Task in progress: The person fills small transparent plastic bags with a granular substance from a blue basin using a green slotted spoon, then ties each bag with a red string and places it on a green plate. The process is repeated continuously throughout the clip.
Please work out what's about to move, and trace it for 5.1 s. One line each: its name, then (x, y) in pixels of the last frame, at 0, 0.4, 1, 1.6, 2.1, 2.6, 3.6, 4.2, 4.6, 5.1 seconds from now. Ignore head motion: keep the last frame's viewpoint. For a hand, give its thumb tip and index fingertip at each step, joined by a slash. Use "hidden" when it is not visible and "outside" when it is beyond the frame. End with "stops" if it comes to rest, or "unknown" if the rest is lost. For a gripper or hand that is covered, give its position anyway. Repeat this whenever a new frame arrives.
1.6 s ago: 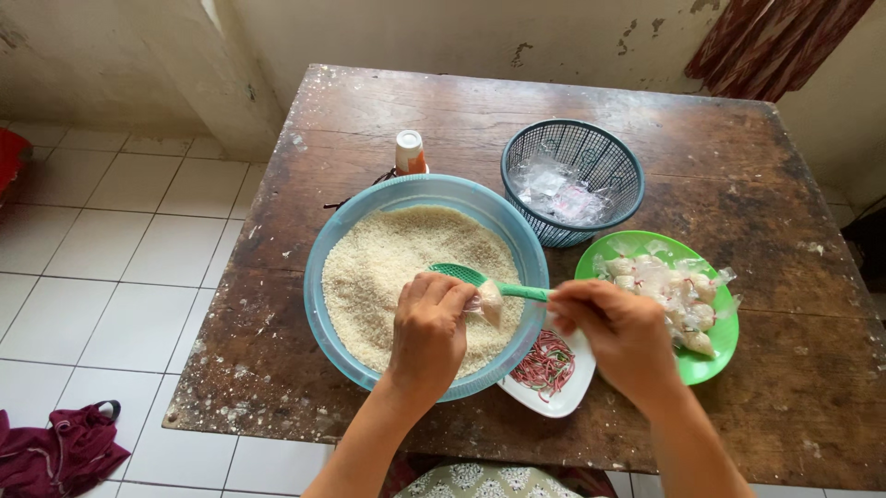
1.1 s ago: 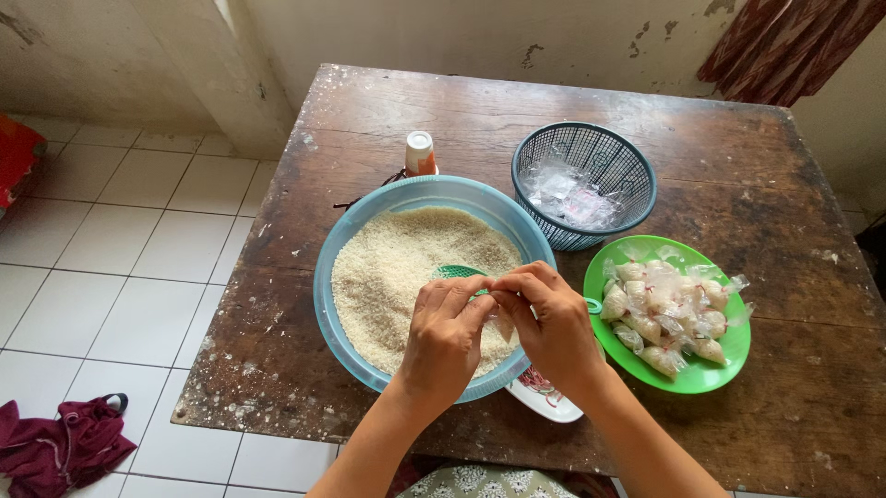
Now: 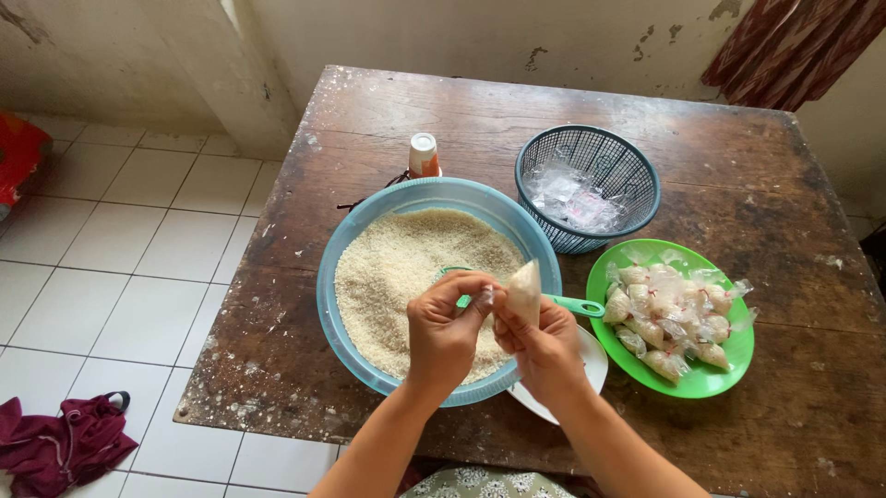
small filled plastic bag: (523, 293) (511, 329) (520, 292) (507, 363) (504, 360) (500, 349) (490, 331) (487, 332) (508, 339) (500, 331)
short red string: hidden hidden hidden (505, 342) (499, 331) (495, 320) (487, 301) (493, 315) (501, 321) (491, 311)
left hand: (494, 292)/(501, 291) (481, 327)/(498, 320) (494, 293)/(498, 290) (499, 348)/(503, 339) (497, 338)/(506, 327) (493, 333)/(495, 320) (478, 308)/(484, 304) (480, 309)/(471, 295) (500, 326)/(504, 319) (486, 310)/(488, 308)
right hand: (510, 311)/(499, 312) (518, 312)/(518, 307) (509, 310)/(497, 305) (523, 342)/(530, 335) (525, 340)/(507, 328) (506, 326)/(499, 316) (493, 320)/(491, 293) (498, 324)/(512, 280) (505, 319)/(530, 271) (498, 322)/(498, 310)

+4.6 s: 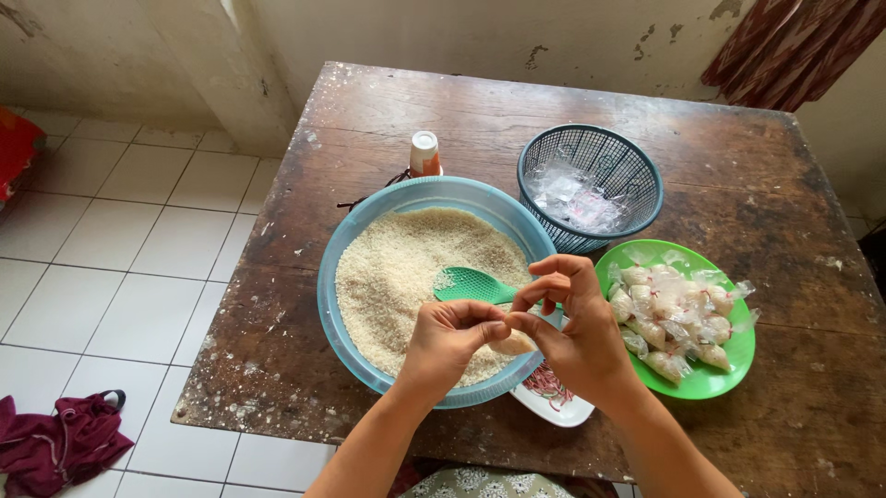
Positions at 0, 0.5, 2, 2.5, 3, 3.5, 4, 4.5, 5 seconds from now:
small filled plastic bag: (512, 340) (504, 332) (498, 343) (508, 331) (512, 334) (510, 332) (513, 310) (675, 301) (677, 319)
left hand: (504, 327)/(508, 320) (490, 311)/(492, 308) (491, 324)/(499, 319) (494, 318)/(497, 313) (498, 335)/(503, 330) (498, 322)/(503, 325) (485, 295)/(496, 285) (507, 317)/(493, 281) (501, 317)/(487, 283)
right hand: (510, 320)/(536, 272) (502, 323)/(503, 311) (505, 337)/(506, 325) (507, 335)/(517, 327) (504, 355)/(503, 344) (508, 337)/(505, 336) (506, 329)/(515, 297) (665, 302)/(681, 291) (654, 316)/(682, 316)

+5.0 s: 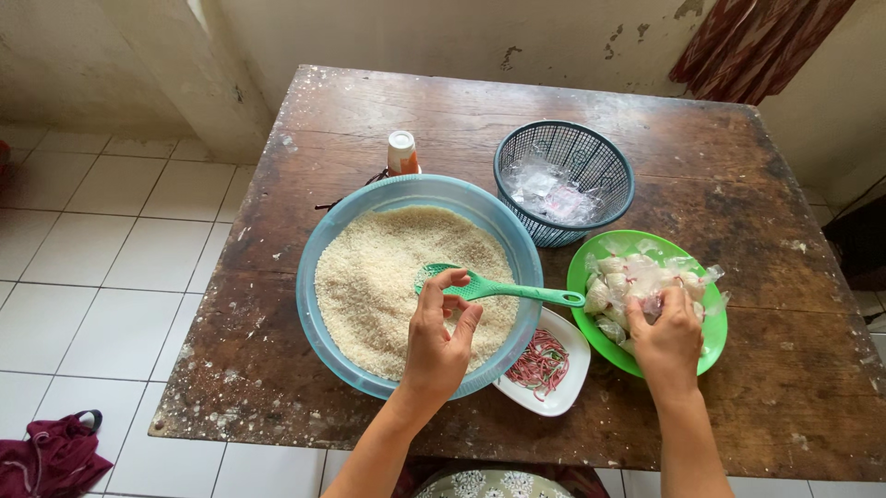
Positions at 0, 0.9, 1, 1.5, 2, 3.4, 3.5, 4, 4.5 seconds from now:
empty clear plastic bag: hidden (551, 202) (556, 198) (524, 249) (461, 289) (468, 298) (470, 299) (465, 296) (454, 294)
left hand: (480, 307)/(466, 275) (475, 303)/(462, 271) (474, 303)/(461, 270) (462, 287)/(464, 274) (454, 287)/(460, 286) (454, 294)/(459, 293) stops
right hand: (629, 301)/(655, 299) (546, 198)/(570, 213) (554, 186)/(564, 202) (555, 230)/(536, 235) (477, 300)/(472, 287) (483, 296)/(487, 290) (477, 299)/(486, 287) (477, 300)/(487, 271) (467, 306)/(456, 292)

